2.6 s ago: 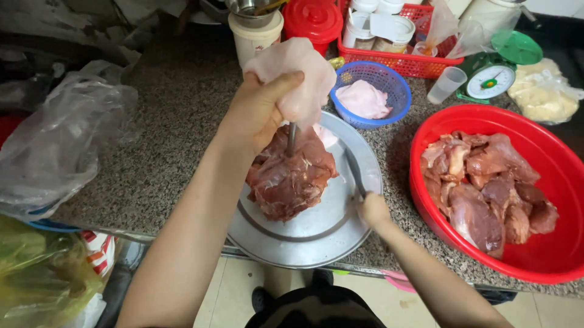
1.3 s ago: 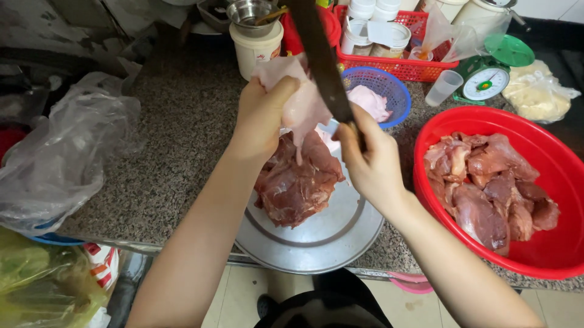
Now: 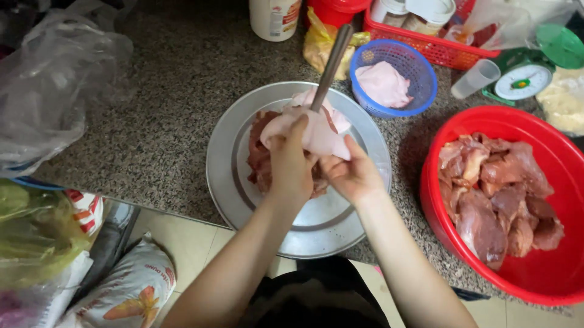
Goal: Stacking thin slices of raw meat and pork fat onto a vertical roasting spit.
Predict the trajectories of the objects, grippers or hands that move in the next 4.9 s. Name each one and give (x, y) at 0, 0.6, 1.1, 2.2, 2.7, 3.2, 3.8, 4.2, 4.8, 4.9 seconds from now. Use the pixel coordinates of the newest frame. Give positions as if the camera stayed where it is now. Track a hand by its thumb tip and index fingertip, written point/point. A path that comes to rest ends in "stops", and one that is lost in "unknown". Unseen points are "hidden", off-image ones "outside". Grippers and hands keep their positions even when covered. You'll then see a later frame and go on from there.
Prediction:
broad sheet of pork fat: (308, 133) (315, 116) (298, 151) (296, 143) (299, 142) (297, 141) (289, 136) (311, 133) (309, 140) (309, 140)
left hand: (301, 121)/(300, 113) (294, 128)/(281, 114) (270, 184)/(256, 183) (274, 122)/(270, 117) (304, 173)/(300, 147) (305, 172)/(304, 144) (289, 149)/(294, 127) (295, 150)/(299, 130) (443, 200)/(451, 198) (465, 197)/(475, 193)
right hand: (350, 136)/(333, 136) (354, 105)/(341, 100) (342, 158)/(349, 164) (320, 107)/(316, 108) (316, 156)/(319, 137) (312, 169)/(320, 140) (296, 151)/(305, 130) (325, 192)/(333, 163) (557, 234)/(559, 226) (559, 230)/(562, 223)

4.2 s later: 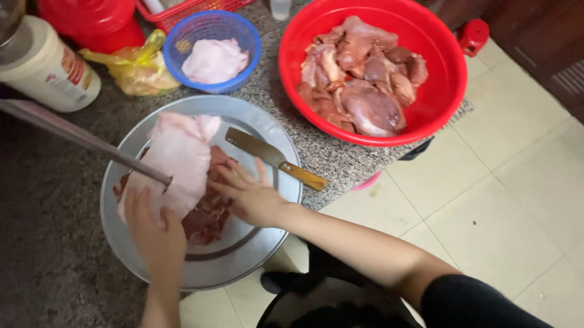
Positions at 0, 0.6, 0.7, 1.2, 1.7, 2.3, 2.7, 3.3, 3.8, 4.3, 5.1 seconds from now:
broad sheet of pork fat: (172, 173) (162, 193) stops
large red plastic basin: (372, 68) (384, 69) (380, 74) (384, 79) (389, 76) stops
large lean meat slice: hidden hidden hidden hidden (349, 97) (339, 108) (339, 81) (377, 25) (384, 30) stops
thin ragged meat slice: hidden hidden hidden hidden hidden hidden hidden hidden (353, 128) (355, 140) (378, 87)
purplish oval meat slice: (372, 108) (372, 108) (372, 108) (372, 108) (372, 108) (372, 108) (372, 108) (372, 108) (389, 110) (425, 88) (424, 89)
left hand: (164, 210)/(148, 190) (320, 132)/(322, 125) (335, 111)/(338, 102) (339, 81)/(337, 68) (312, 80)/(309, 73) (310, 81)/(310, 74) (311, 80)/(311, 74) (313, 79)/(313, 74) (334, 91)/(327, 89) (346, 127)/(331, 130) (378, 76)/(375, 81)
right hand: (232, 208)/(215, 180) (422, 71)/(420, 63) (423, 64)/(421, 56) (361, 62)/(349, 50) (348, 76)/(334, 77) (333, 110)/(324, 102) (348, 61)/(342, 67) (377, 24)/(372, 14) (388, 130)/(367, 111) (404, 96)/(392, 77) (384, 73)/(369, 62)

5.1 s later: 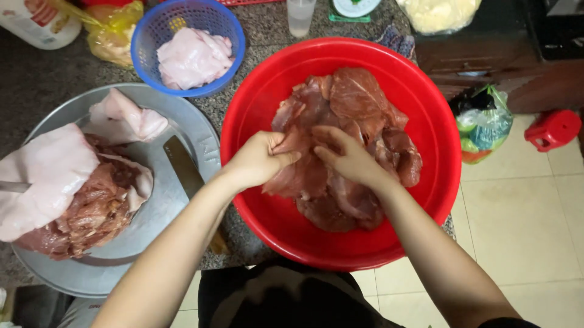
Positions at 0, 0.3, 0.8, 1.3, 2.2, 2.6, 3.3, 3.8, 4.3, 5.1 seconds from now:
thin ragged meat slice: (297, 166) (254, 158) (236, 111) (253, 109) (266, 145) stops
thick rounded meat slice: (324, 214) (324, 214) (324, 214) (324, 214) (335, 196) (337, 198) (321, 178) (262, 144) (259, 138) (286, 150)
purplish oval meat slice: (356, 196) (356, 196) (356, 196) (356, 196) (352, 147) (356, 142) (357, 141) (356, 141) (336, 190) (336, 190)
wide meat slice with white sinew: (401, 157) (401, 157) (401, 157) (401, 157) (401, 157) (401, 157) (401, 157) (401, 157) (401, 157) (393, 169)
left hand: (297, 156)/(294, 160) (275, 142)/(263, 141) (226, 91)/(222, 81) (238, 76)/(227, 61) (322, 187)/(317, 187) (333, 183)/(319, 186) (316, 172)/(317, 162) (258, 134)/(260, 123) (261, 128)/(263, 116) (301, 171)/(309, 158)
right hand: (317, 151)/(313, 130) (290, 148)/(278, 109) (268, 85)/(261, 70) (281, 80)/(275, 69) (382, 151)/(384, 139) (378, 145)/(386, 135) (380, 144)/(387, 130) (381, 149)/(386, 136) (385, 167)/(379, 160) (382, 151)/(393, 137)

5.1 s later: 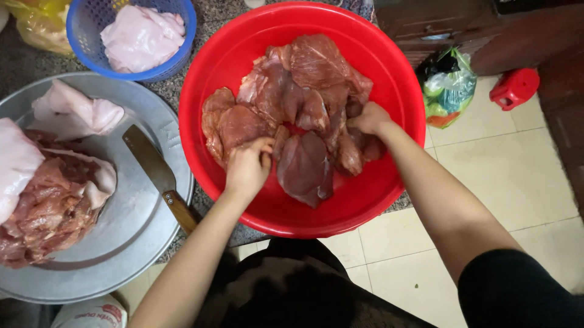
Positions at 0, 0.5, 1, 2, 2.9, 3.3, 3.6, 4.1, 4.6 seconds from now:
wide meat slice with white sinew: (360, 144) (357, 137) (305, 150) outside outside outside outside outside outside
left hand: (263, 153)/(270, 139) (263, 140)/(266, 129) (295, 151)/(287, 111) outside outside outside outside outside outside
right hand: (347, 126)/(358, 112) (355, 104)/(353, 91) (320, 107)/(316, 87) outside outside outside outside outside (15, 178)/(40, 138)

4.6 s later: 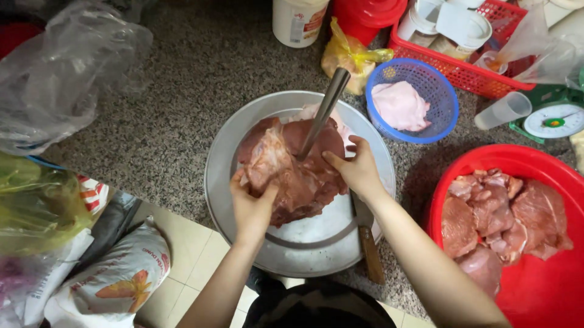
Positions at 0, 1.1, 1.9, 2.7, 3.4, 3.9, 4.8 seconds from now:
small floppy piece of pork fat: hidden hidden hidden (407, 93) (417, 86) (444, 68) (478, 95)
left hand: (274, 181)/(246, 166) (276, 197)/(243, 177) (276, 151)/(275, 128) (292, 163)/(297, 153) (351, 137)/(354, 130) (346, 140)/(351, 132) (349, 145)/(353, 140)
right hand: (326, 153)/(350, 136) (331, 191)/(343, 172) (306, 145)/(298, 125) (376, 159)/(376, 143) (373, 103)/(398, 83) (431, 72)/(432, 77) (401, 106)/(413, 91)

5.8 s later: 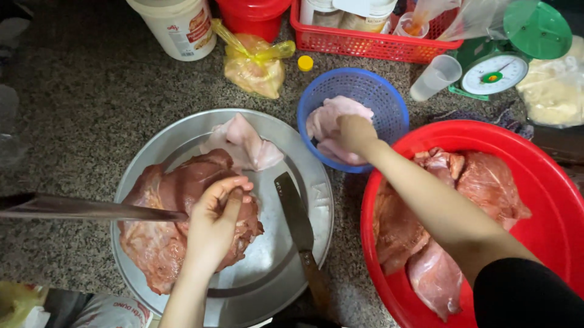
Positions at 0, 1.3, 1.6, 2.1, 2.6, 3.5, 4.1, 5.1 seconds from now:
blue plastic colander: (353, 118) (342, 127) stops
thin slice of pork fat: (338, 118) (212, 293) outside outside (154, 213) (129, 215) (119, 222) (140, 214)
left hand: (239, 194)/(245, 181) (212, 270)/(228, 257) outside outside (140, 178)/(145, 171) (140, 254)/(151, 230) (140, 252)/(144, 241) (234, 216)/(238, 205)
right hand: (333, 132)/(343, 132) (223, 286)/(216, 270) outside (21, 163)/(41, 151) (181, 199)/(179, 188) (201, 217)/(169, 193) (196, 193)/(191, 186) (348, 121)/(358, 119)

